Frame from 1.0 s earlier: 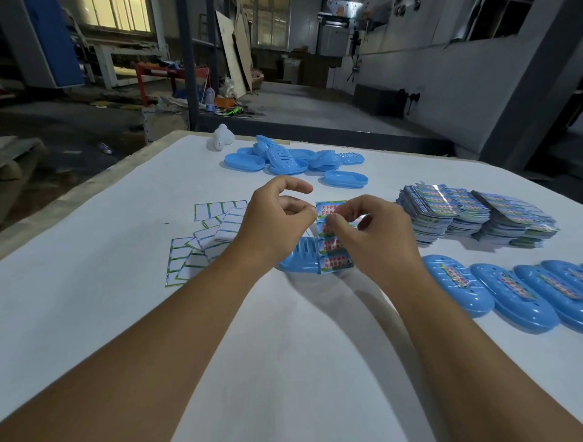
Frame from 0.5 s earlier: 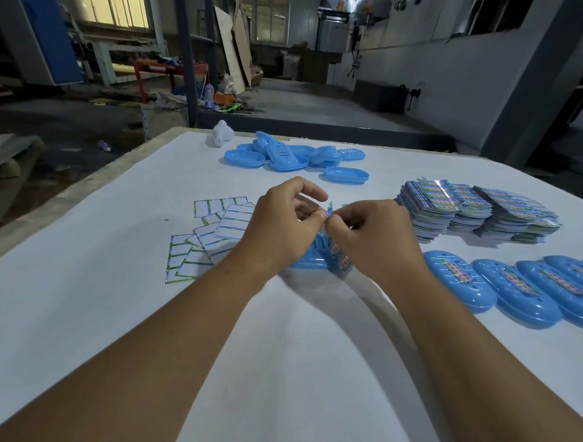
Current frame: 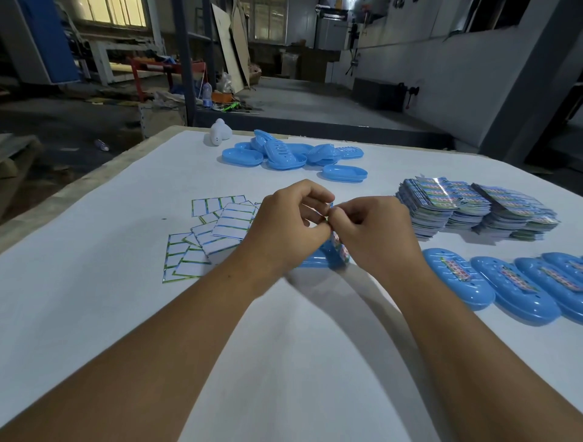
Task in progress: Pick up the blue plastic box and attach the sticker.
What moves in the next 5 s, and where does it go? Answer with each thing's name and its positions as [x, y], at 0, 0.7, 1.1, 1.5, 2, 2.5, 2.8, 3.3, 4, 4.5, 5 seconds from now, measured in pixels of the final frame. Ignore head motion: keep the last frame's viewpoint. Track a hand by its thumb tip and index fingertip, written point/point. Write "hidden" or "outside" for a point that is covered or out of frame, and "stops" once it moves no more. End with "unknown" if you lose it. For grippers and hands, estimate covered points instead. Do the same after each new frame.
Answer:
sheet of colorful stickers: [336, 237] [318, 219] [317, 221] [314, 228] [334, 221] [362, 235] [363, 247] stops
small colorful sticker: hidden [319, 190] [323, 192] [319, 199] [309, 192] [315, 196] [329, 212] [329, 213] [323, 209] [308, 236] [308, 238]
left hand: [328, 225]/[332, 202] [304, 192]/[296, 177] [322, 185]/[320, 192] [317, 191]/[315, 199] [293, 184]/[293, 199] [295, 182]/[291, 189] [320, 194]/[302, 184] [324, 198]/[301, 184] [309, 199]/[302, 215] [304, 230]/[290, 239] [297, 233]/[282, 245]
right hand: [339, 211]/[335, 230] [332, 193]/[324, 198] [331, 198]/[321, 202] [326, 199]/[317, 208] [357, 194]/[348, 208] [378, 206]/[372, 215] [348, 203]/[348, 228] [342, 223]/[348, 226] [338, 203]/[339, 220] [316, 233]/[336, 251] [315, 237]/[333, 248]

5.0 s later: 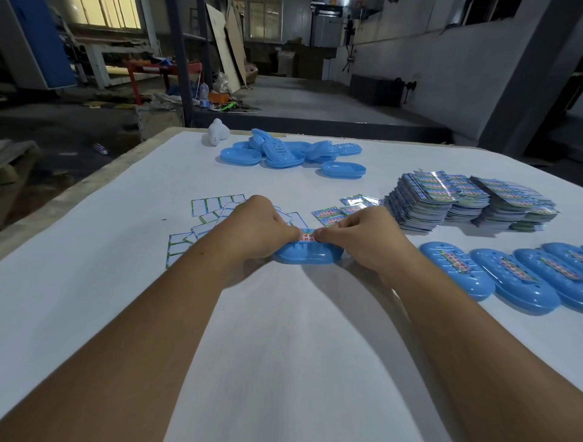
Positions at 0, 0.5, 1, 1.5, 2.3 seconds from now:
blue plastic soap box: [307, 248] [308, 250] [310, 245] [343, 253] [425, 267]
left hand: [297, 231]/[282, 242] [303, 226]/[283, 224] [284, 195]/[274, 210] [294, 203]/[282, 220] [302, 211]/[290, 228]
right hand: [314, 233]/[332, 244] [313, 230]/[338, 249] [296, 256]/[293, 217] [324, 245]/[334, 212] [384, 254]/[407, 237]

